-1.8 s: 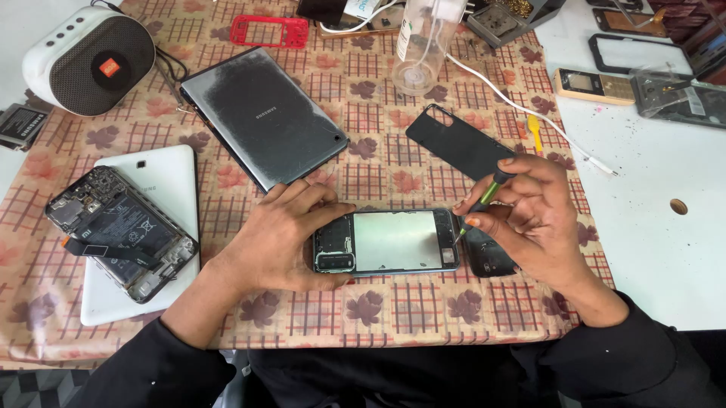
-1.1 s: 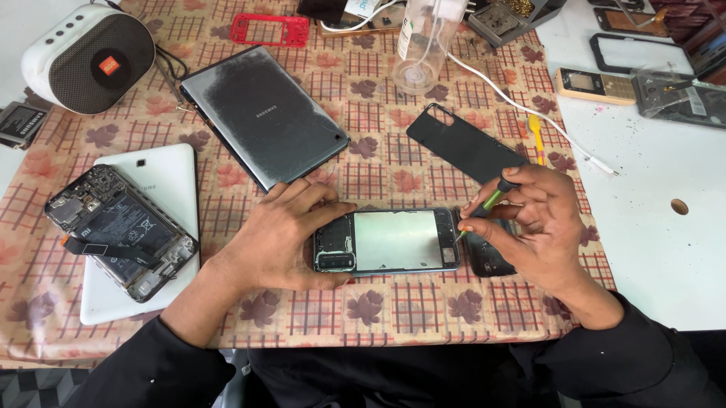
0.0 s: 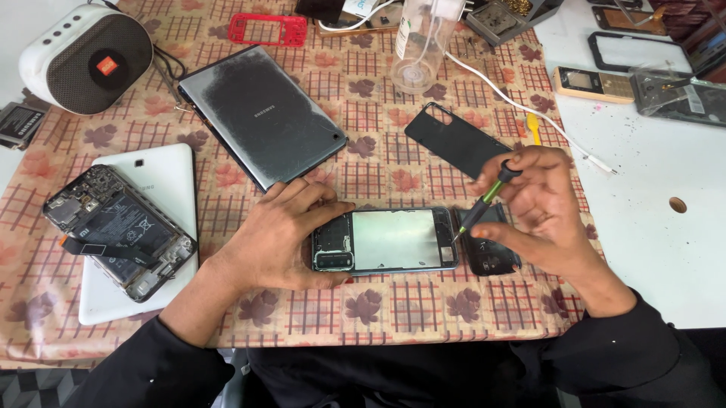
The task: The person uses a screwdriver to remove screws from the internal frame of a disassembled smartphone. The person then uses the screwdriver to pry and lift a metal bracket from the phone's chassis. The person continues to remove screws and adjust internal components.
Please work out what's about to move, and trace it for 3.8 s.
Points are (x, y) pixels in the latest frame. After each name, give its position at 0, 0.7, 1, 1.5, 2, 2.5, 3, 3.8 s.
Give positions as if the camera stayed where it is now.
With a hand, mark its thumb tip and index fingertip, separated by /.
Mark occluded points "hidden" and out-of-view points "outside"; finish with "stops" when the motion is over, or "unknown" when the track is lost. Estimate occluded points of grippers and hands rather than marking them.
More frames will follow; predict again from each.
green and black precision screwdriver: (483, 203) (483, 202) (482, 204) (483, 203) (479, 206) (485, 204) (487, 201) (472, 225)
right hand: (481, 228)/(516, 165) (481, 219)/(508, 167) (477, 234)/(508, 171) (479, 222)/(509, 170) (474, 225)/(502, 172) (476, 219)/(514, 169) (486, 215)/(521, 160) (465, 251)/(460, 172)

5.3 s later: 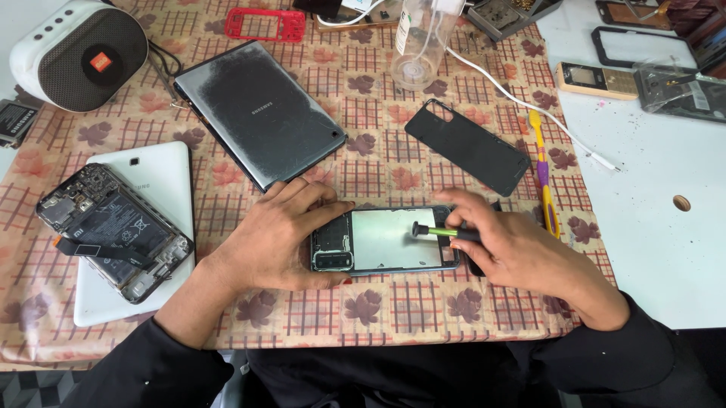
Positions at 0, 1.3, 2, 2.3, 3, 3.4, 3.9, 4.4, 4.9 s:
green and black precision screwdriver: (457, 232) (453, 237) (494, 212) (496, 210) (489, 225) (480, 225) (482, 236) (488, 246) (485, 232)
right hand: (458, 247)/(444, 192) (457, 250)/(452, 226) (494, 228)/(498, 184) (486, 234)/(489, 192) (482, 246)/(521, 184) (471, 244)/(504, 192) (464, 265)/(507, 210) (478, 263)/(505, 224) (486, 248)/(517, 203)

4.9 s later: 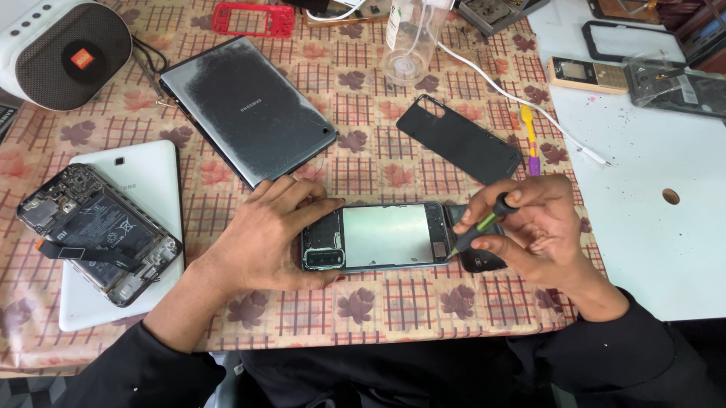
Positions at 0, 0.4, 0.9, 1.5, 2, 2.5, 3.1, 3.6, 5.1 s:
green and black precision screwdriver: (479, 228) (484, 225) (486, 230) (485, 222) (487, 219) (484, 222) (485, 222) (488, 220) (501, 219)
left hand: (331, 279)/(335, 205) (329, 279)/(333, 204) (329, 279)/(334, 204) (329, 279)/(334, 204) (328, 279)/(333, 204) (327, 280)/(333, 204) (326, 280)/(331, 203) (328, 280)/(333, 204) (361, 404)/(355, 387)
right hand: (480, 244)/(510, 199) (483, 238)/(511, 191) (484, 248)/(519, 199) (486, 231)/(523, 188) (486, 227)/(523, 183) (486, 235)/(517, 190) (488, 230)/(520, 185) (497, 225)/(526, 184) (507, 217)/(550, 167)

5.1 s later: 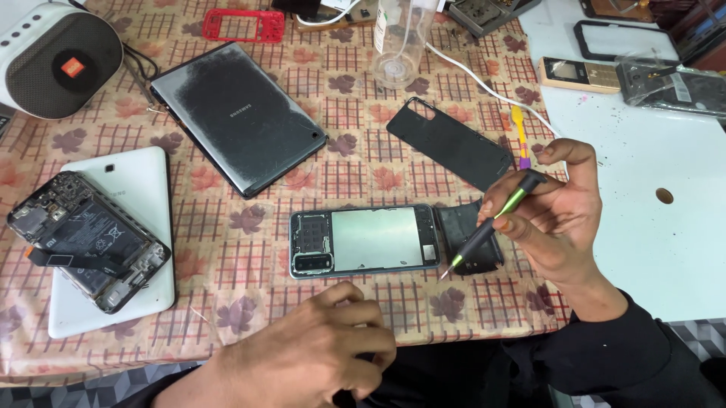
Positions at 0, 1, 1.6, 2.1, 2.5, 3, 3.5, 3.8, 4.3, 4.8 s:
green and black precision screwdriver: (493, 220) (474, 221) (471, 233) (469, 220) (471, 220) (500, 214) (517, 208) (491, 213) (488, 218) (496, 219)
left hand: outside/(348, 391) (364, 271)/(362, 260) (365, 270)/(368, 256) (364, 265)/(366, 255) (411, 275)/(414, 260) (423, 260)/(434, 244) (414, 262)/(434, 236) (421, 269)/(430, 244) (417, 270)/(434, 248) (422, 264)/(431, 245)
right hand: (499, 218)/(541, 168) (475, 225)/(510, 182) (480, 242)/(495, 207) (474, 230)/(497, 187) (479, 228)/(505, 187) (511, 218)/(554, 171) (524, 215)/(571, 171) (498, 222)/(539, 176) (493, 228)/(534, 180) (498, 228)/(545, 179)

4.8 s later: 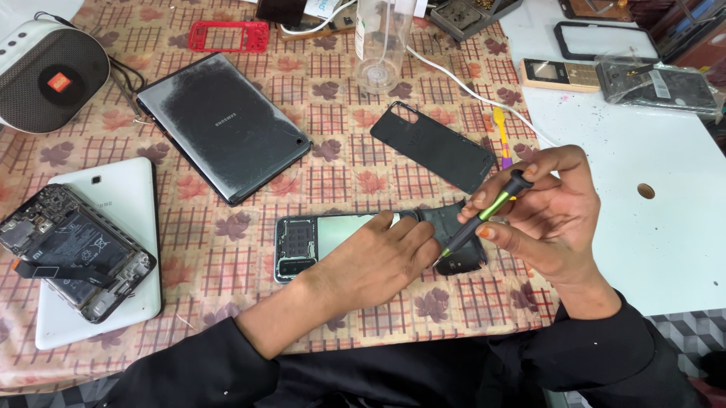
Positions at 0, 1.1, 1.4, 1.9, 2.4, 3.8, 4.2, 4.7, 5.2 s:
green and black precision screwdriver: (481, 218) (447, 226) (445, 229) (446, 229) (436, 248) (445, 233) (443, 232) (444, 229) (447, 227)
left hand: (413, 265)/(421, 246) (389, 284)/(393, 222) (391, 284)/(395, 223) (394, 284)/(395, 220) (395, 286)/(395, 220) (392, 284)/(409, 239) stops
right hand: (484, 227)/(526, 177) (450, 236)/(478, 189) (447, 242)/(477, 195) (445, 241)/(475, 196) (442, 267)/(449, 228) (449, 266)/(473, 204) (449, 247)/(465, 203) (444, 247)/(461, 196) (452, 240)/(471, 196)

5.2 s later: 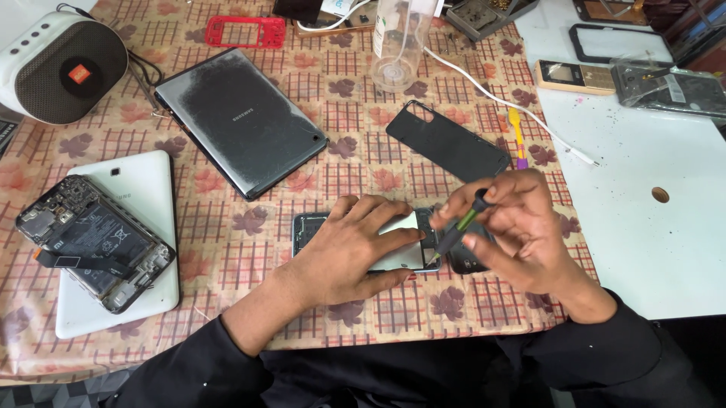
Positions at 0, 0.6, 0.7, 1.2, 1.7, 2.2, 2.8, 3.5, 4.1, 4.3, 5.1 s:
green and black precision screwdriver: (459, 227) (455, 234) (460, 233) (464, 226) (536, 204) (532, 195) (571, 167) (488, 178) (397, 186) (367, 174) (339, 173)
left hand: (402, 282)/(418, 239) (414, 288)/(420, 264) (414, 285)/(417, 265) (413, 275)/(417, 263) (454, 259)/(454, 240) (445, 297)/(447, 289) (456, 259)/(461, 239) (321, 224)/(336, 182) (315, 276)/(341, 172) (323, 277)/(326, 145) (329, 278)/(321, 133)
right hand: (464, 240)/(486, 197) (460, 263)/(488, 208) (457, 253)/(488, 207) (466, 241)/(498, 200) (532, 213)/(602, 177) (533, 203)/(603, 161) (574, 177)/(652, 145) (492, 185)/(538, 133) (398, 196)/(431, 143) (366, 184)/(393, 134) (333, 182)/(352, 129)

